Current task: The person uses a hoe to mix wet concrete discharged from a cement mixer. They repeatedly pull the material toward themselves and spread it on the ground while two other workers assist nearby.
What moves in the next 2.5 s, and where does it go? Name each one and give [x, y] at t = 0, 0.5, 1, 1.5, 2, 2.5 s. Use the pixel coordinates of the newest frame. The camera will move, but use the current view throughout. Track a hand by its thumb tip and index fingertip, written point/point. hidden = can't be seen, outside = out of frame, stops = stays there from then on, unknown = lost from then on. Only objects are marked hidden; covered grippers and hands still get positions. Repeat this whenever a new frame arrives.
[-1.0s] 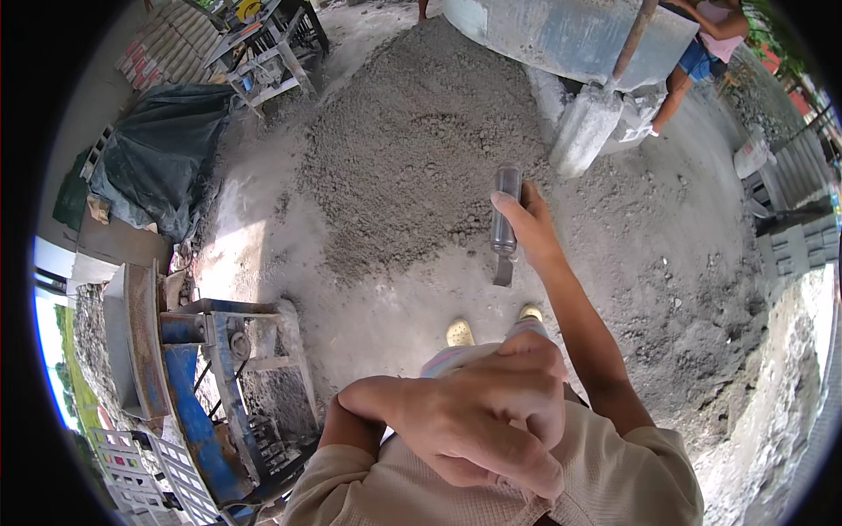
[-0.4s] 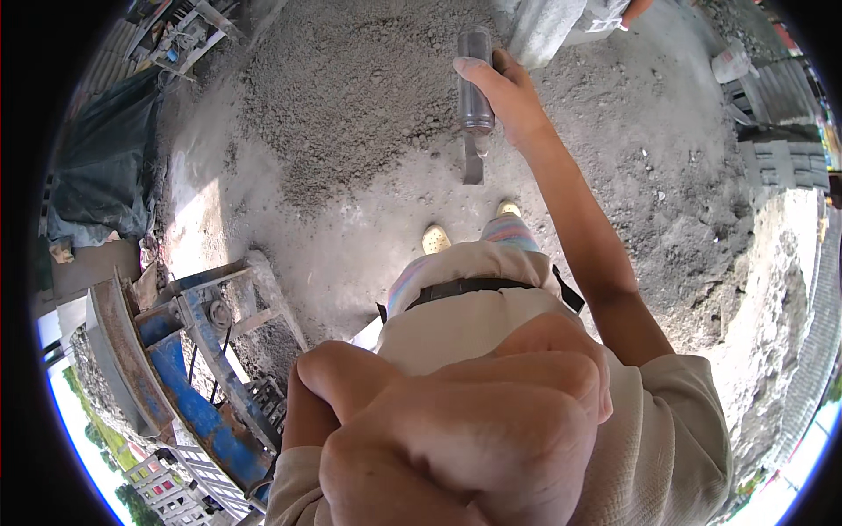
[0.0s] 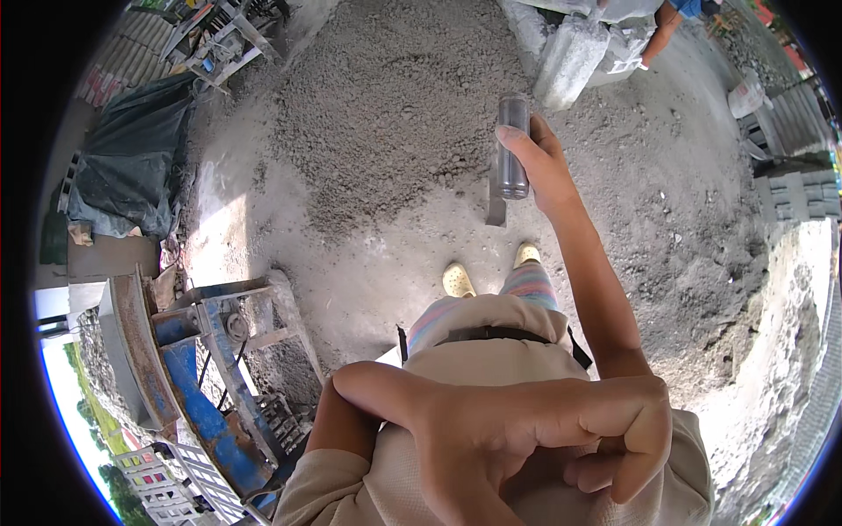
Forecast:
gray cylindrical bottle: [513, 147] [540, 147] [506, 173] [500, 169] stops
left hand: outside/[617, 510] [609, 412]/[637, 321] [532, 150]/[512, 122] [522, 140]/[508, 121] [519, 147]/[505, 131] [520, 151]/[505, 134]
right hand: [502, 132]/[502, 125] [535, 133]/[533, 129] [490, 148]/[477, 148] [478, 146]/[467, 149] [475, 154]/[462, 153] [478, 154]/[465, 154]

